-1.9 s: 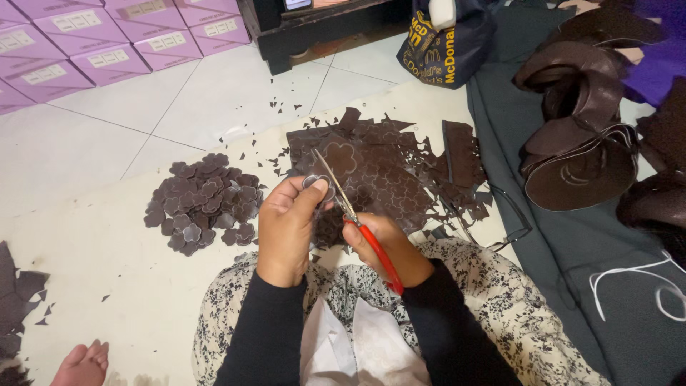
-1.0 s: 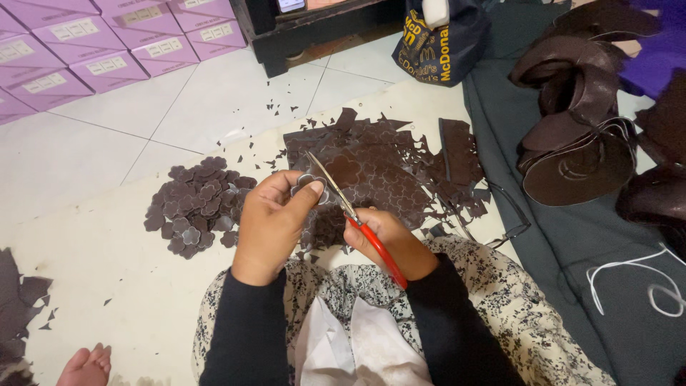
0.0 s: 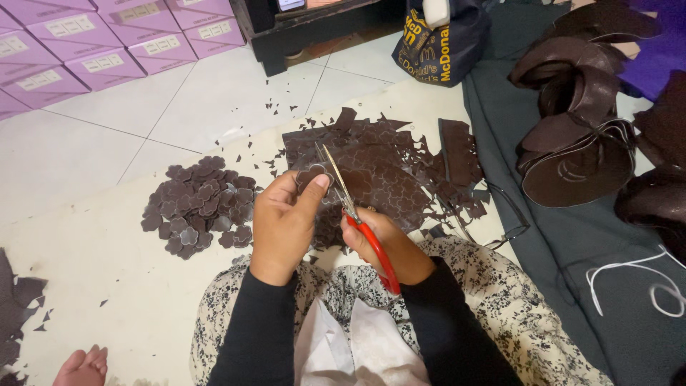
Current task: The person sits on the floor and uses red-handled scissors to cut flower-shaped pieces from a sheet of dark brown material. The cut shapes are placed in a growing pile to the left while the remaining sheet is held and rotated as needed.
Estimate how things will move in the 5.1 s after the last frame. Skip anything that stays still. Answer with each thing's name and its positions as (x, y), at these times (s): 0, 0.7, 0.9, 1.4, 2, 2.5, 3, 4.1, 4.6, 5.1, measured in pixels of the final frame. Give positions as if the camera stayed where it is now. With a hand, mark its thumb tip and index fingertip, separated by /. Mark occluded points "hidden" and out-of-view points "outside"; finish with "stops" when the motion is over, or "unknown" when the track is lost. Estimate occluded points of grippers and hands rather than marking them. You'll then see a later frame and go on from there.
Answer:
right hand: (343, 230)/(346, 237) (344, 232)/(357, 244) (342, 233)/(359, 247) (341, 226)/(343, 238) (343, 227)/(357, 244) (338, 232)/(349, 249) (343, 227)/(344, 241) (337, 229)/(348, 243) (340, 228)/(354, 246) (355, 228)/(373, 249)

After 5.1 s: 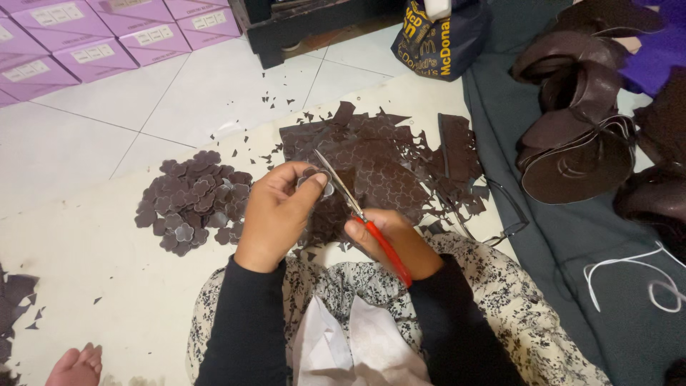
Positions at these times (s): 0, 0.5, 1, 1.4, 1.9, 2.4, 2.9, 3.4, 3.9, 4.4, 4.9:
red-handled scissors: (360, 214) (402, 210) (388, 208) (380, 215) (385, 209) (380, 205) (399, 181) (390, 197) (374, 211) (369, 213) (366, 215)
brown flower cutout: (314, 182) (314, 194) (312, 194) (219, 192) hidden hidden hidden hidden hidden hidden hidden
brown scrap with flower outline: hidden hidden (341, 227) (341, 227) (336, 222) (332, 216) (346, 186) (322, 173) (333, 153) (336, 169) (327, 171)
left hand: (320, 181)/(324, 180) (307, 195)/(318, 179) (310, 201)/(311, 192) (237, 173)/(213, 173) (346, 223)/(347, 203) (333, 208)/(326, 196) (333, 191)/(329, 182) (321, 179)/(326, 170) (332, 159)/(319, 143) (338, 177)/(322, 157) (333, 176)/(313, 159)
right hand: (352, 226)/(371, 247) (395, 213)/(396, 242) (380, 207)/(381, 238) (368, 216)/(376, 242) (367, 211)/(376, 233) (361, 209)/(370, 228) (363, 194)/(370, 189) (358, 221)/(370, 221) (348, 237)/(358, 224) (347, 232)/(355, 227) (351, 230)/(358, 238)

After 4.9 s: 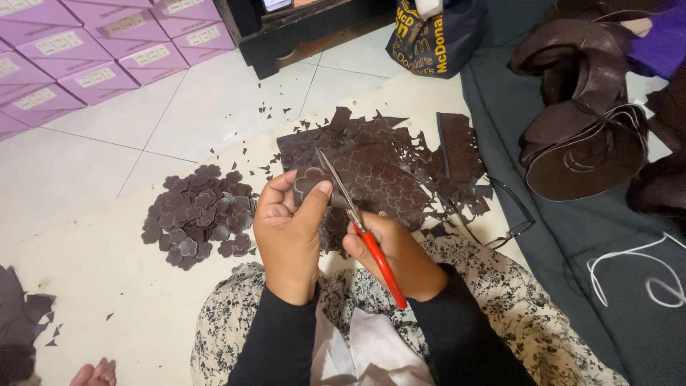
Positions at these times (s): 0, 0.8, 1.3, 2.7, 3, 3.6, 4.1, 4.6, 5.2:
red-handled scissors: (359, 225) (354, 225) (357, 225) (356, 222) (357, 218) (402, 190) (344, 225) stops
brown scrap with flower outline: (313, 186) (304, 188) (309, 189) (315, 188) (315, 187) (344, 200) (303, 181) stops
left hand: (322, 188)/(303, 172) (313, 189)/(302, 181) (321, 191)/(313, 183) (321, 191)/(311, 183) (321, 187)/(314, 177) (347, 213)/(349, 201) (307, 187)/(312, 176) (314, 190)/(317, 182) (317, 190)/(320, 184)
right hand: (344, 242)/(354, 248) (342, 237)/(361, 253) (345, 240)/(352, 249) (342, 232)/(358, 248) (344, 225)/(355, 247) (368, 207)/(362, 215) (326, 245)/(334, 248) (334, 232)/(327, 240) (337, 236)/(333, 246)

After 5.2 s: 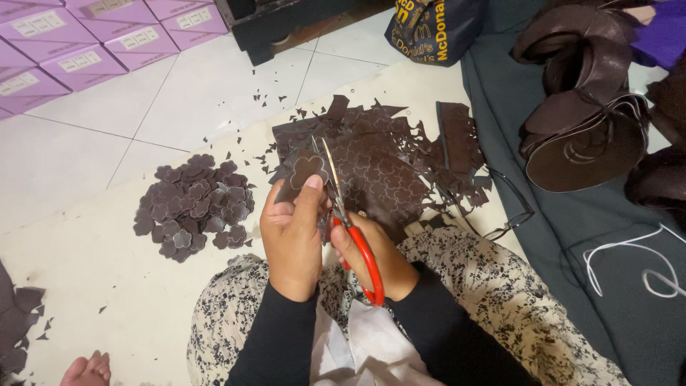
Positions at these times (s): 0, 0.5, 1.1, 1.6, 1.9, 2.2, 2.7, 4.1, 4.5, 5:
brown scrap with flower outline: (307, 173) (307, 173) (305, 172) (305, 172) (304, 173) (299, 174) (299, 175) (292, 184) (289, 182) (295, 181)
left hand: (316, 181)/(318, 175) (315, 181)/(318, 174) (313, 180)/(317, 174) (312, 181)/(316, 176) (311, 180)/(316, 171) (308, 180)/(314, 167) (309, 181)/(314, 173) (305, 189)/(311, 184) (303, 186)/(305, 182) (307, 182)/(306, 177)
right hand: (336, 228)/(331, 238) (336, 226)/(330, 234) (337, 234)/(335, 242) (339, 234)/(335, 241) (338, 231)/(335, 243) (334, 231)/(336, 243) (333, 236)/(336, 243) (338, 240)/(349, 249) stops

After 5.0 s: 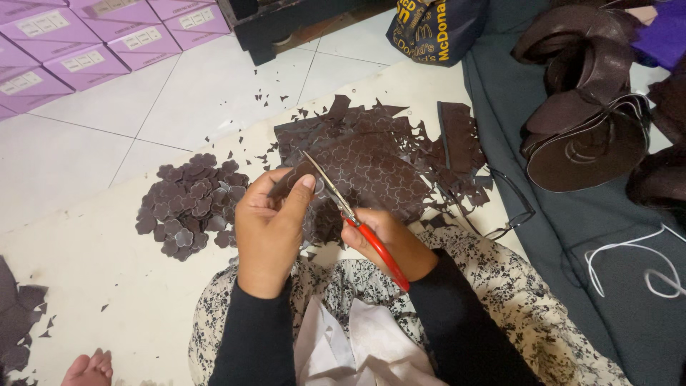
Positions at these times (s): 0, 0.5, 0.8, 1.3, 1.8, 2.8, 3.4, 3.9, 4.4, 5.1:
red-handled scissors: (352, 217) (356, 211) (356, 210) (359, 209) (387, 193) (344, 219) stops
brown scrap with flower outline: (297, 180) (322, 180) (327, 177) (312, 177) (332, 208) (301, 177) (302, 175) (291, 178) (291, 178) (305, 181)
left hand: (309, 181)/(308, 176) (324, 182)/(325, 181) (327, 180)/(327, 183) (315, 181)/(316, 176) (340, 214)/(341, 210) (305, 182)/(308, 190) (306, 180)/(310, 187) (296, 182)/(299, 191) (296, 182)/(300, 186) (310, 187)/(309, 182)
right hand: (343, 232)/(352, 243) (345, 223)/(346, 233) (341, 220)/(343, 226) (348, 217)/(354, 234) (353, 211)/(355, 211) (329, 238)/(334, 236) (336, 226)/(344, 241) (335, 233)/(350, 247) (334, 234)/(346, 245) (339, 230)/(345, 245)

